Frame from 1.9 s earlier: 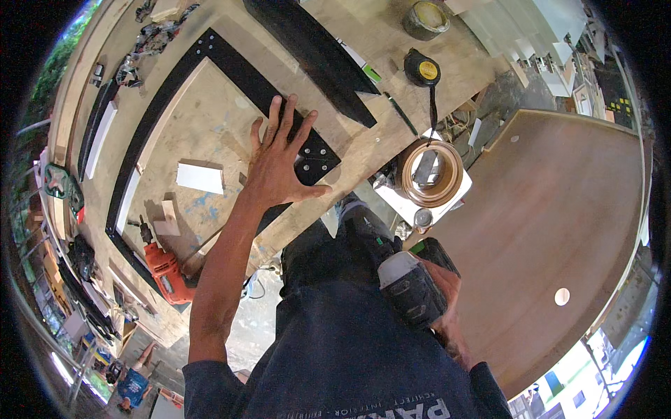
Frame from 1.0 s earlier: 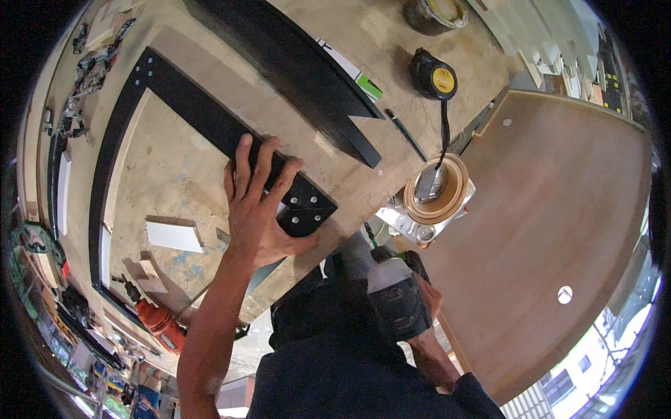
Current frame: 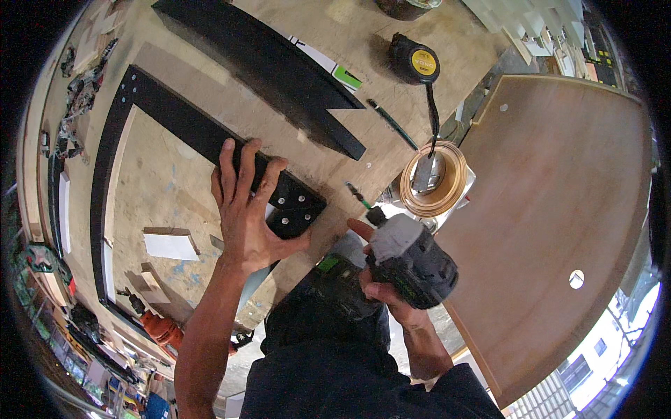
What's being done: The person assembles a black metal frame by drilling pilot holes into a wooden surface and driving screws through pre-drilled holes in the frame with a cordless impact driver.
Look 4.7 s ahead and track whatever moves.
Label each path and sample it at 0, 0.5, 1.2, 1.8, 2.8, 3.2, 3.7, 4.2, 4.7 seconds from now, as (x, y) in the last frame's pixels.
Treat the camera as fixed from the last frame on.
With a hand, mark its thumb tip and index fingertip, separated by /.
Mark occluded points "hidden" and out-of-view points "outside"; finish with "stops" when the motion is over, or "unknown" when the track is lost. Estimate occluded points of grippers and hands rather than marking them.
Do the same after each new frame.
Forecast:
cordless impact driver: (407, 262) (404, 239) (392, 233) (398, 233) (367, 293) (358, 294) (356, 292) (361, 291) (359, 288)
small metal screw: (349, 185) (317, 182) (300, 184) (309, 174) (319, 224) (316, 222) (314, 221) (300, 211) (297, 209)
left hand: (296, 228)/(284, 161) (298, 229)/(285, 160) (298, 231)/(285, 160) (300, 231)/(288, 161) (307, 231)/(294, 168) (308, 233)/(293, 172) (307, 234)/(297, 171) stops
right hand: (361, 292)/(363, 272) (375, 289)/(356, 238) (364, 279)/(353, 224) (366, 275)/(360, 235) (356, 330)/(365, 271) (348, 323)/(357, 270) (344, 319)/(363, 280) (350, 318)/(367, 270) (350, 311)/(366, 271)

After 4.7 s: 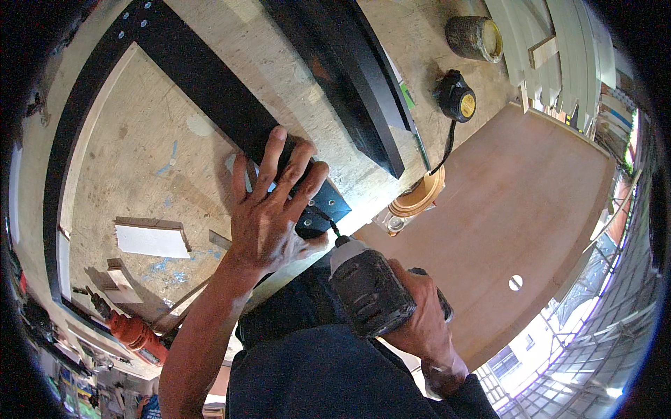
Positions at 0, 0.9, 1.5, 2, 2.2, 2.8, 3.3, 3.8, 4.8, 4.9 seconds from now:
cordless impact driver: (370, 288) (370, 279) (385, 272) (400, 261) (404, 254) (395, 251) (378, 244) (361, 280) (362, 263) (364, 264)
small metal screw: (317, 209) (311, 207) (309, 192) stops
left hand: (310, 233)/(323, 170) (313, 228)/(321, 166) (311, 219)/(315, 156) (325, 195)/(306, 144) (321, 196)/(306, 142) (52, 213)/(65, 194) outside outside unknown
right hand: (362, 309)/(376, 273) (367, 301)/(376, 261) (382, 301)/(389, 260) (391, 282)/(396, 263) (393, 270)/(397, 259) (384, 265)/(387, 257) (365, 253)/(369, 248) (349, 290)/(351, 289) (352, 268)/(352, 267) (353, 268)/(353, 267)

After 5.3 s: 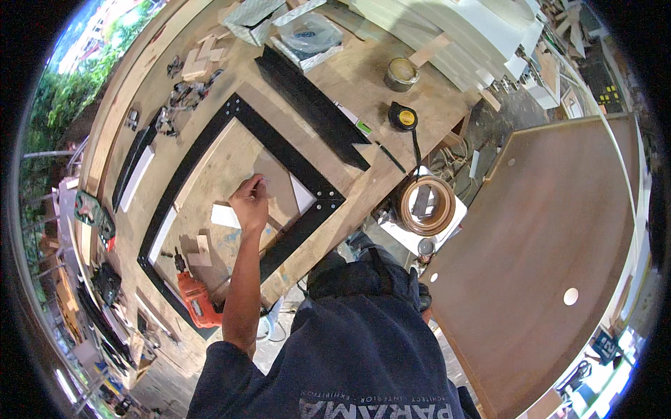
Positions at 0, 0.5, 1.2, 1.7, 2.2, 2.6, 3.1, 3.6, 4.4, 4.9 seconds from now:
cordless impact driver: (424, 297) (435, 298) (400, 313) (390, 313) (388, 313) (398, 311) (405, 313) (388, 300) (374, 291) (358, 268)
small metal screw: hidden (258, 217) (341, 270) (335, 272) (334, 269) (347, 255) hidden hidden (342, 241) (333, 223)
left hand: (260, 183)/(260, 176) (250, 215)/(250, 218) (329, 265)/(331, 253) (324, 273)/(325, 258) (325, 271)/(330, 254) (327, 259)/(314, 226) (324, 231)/(326, 169) (331, 233)/(327, 179) stops
right hand: (416, 307)/(418, 307) (428, 306)/(432, 304) (395, 333)/(395, 290) (386, 331)/(384, 287) (383, 328)/(384, 285) (388, 325)/(391, 284) (393, 325)/(399, 289) (374, 311)/(385, 273) (365, 301)/(376, 274) (348, 291)/(359, 251)

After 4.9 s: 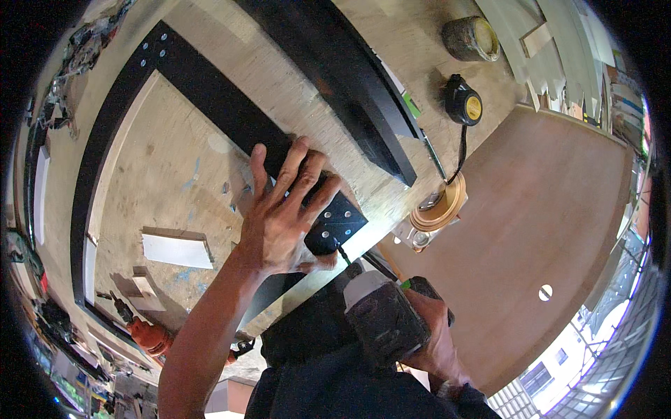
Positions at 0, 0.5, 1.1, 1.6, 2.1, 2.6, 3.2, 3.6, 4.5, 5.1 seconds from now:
cordless impact driver: (385, 315) (379, 308) (382, 300) (387, 293) (386, 292) (378, 294) (379, 294) (380, 291) (423, 318) (422, 293)
small metal screw: (338, 244) (330, 239) (330, 236) (322, 236) (322, 235) hidden hidden hidden (328, 235) (328, 235)
left hand: (345, 260)/(336, 178) (339, 254)/(337, 181) (345, 250)/(338, 182) (335, 216)/(348, 180) (340, 228)/(344, 180) (338, 223)/(346, 181) (336, 218)/(348, 179) (334, 217)/(347, 181) (334, 244)/(330, 161) (212, 199)/(213, 180)
right hand: (376, 346)/(384, 291) (373, 336)/(381, 285) (378, 320)/(388, 278) (374, 317)/(386, 278) (376, 317)/(383, 274) (370, 314)/(383, 273) (372, 315)/(386, 269) (373, 309)/(389, 273) (412, 339)/(417, 308) (415, 308)/(419, 285)

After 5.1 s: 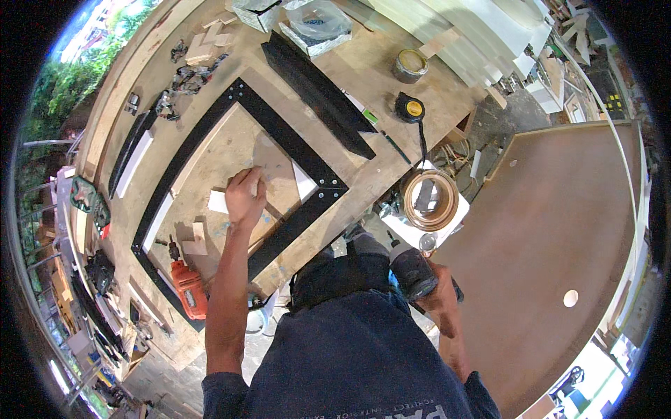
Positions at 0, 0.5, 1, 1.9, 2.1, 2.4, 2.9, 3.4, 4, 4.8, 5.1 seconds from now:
cordless impact driver: (413, 272) (412, 273) (400, 279) (370, 293) (367, 293) (363, 295) (370, 295) (398, 275) (378, 222) (375, 215) (376, 216)
small metal screw: hidden hidden (236, 169) (321, 243) (317, 239) (315, 241) (322, 241) (359, 217) (344, 187) stops
left hand: (259, 181)/(261, 168) (263, 180)/(265, 173) (247, 179)/(242, 172) (304, 229)/(304, 210) (306, 238)/(308, 221) (304, 237)/(310, 227) (313, 237)/(322, 222) (338, 218)/(326, 151) (334, 214)/(334, 166) stops
right hand: (406, 286)/(410, 265) (406, 291)/(409, 266) (397, 303)/(401, 264) (370, 308)/(369, 264) (367, 306)/(364, 263) (364, 305)/(362, 263) (368, 306)/(367, 263) (390, 294)/(394, 254) (376, 244)/(379, 212) (377, 236)/(376, 215) (379, 237)/(378, 216)

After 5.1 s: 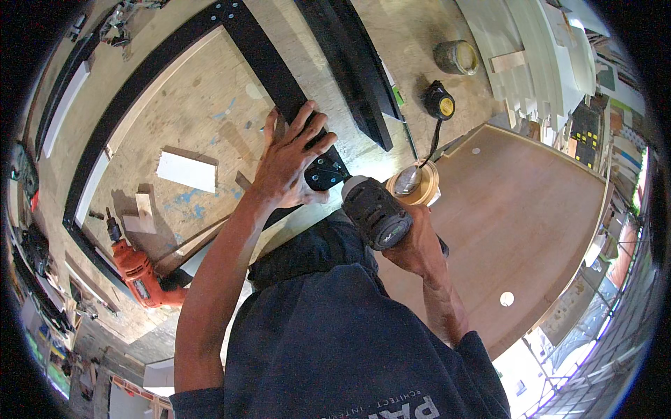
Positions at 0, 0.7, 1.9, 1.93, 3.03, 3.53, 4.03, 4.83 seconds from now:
cordless impact driver: (375, 213) (380, 198) (384, 195) (385, 196) (380, 198) (387, 248) (378, 257) (367, 286)
left hand: (320, 193)/(332, 138) (324, 191)/(335, 138) (329, 193)/(340, 140) (329, 193)/(341, 139) (329, 192)/(337, 134) (267, 136)/(256, 103) (234, 119)/(239, 109) (319, 219)/(325, 226)
right hand: (375, 237)/(378, 214) (380, 221)/(379, 201) (383, 220)/(377, 197) (385, 218)/(379, 195) (399, 216)/(394, 195) (381, 270)/(382, 252) (371, 278)/(373, 256) (364, 302)/(371, 263)

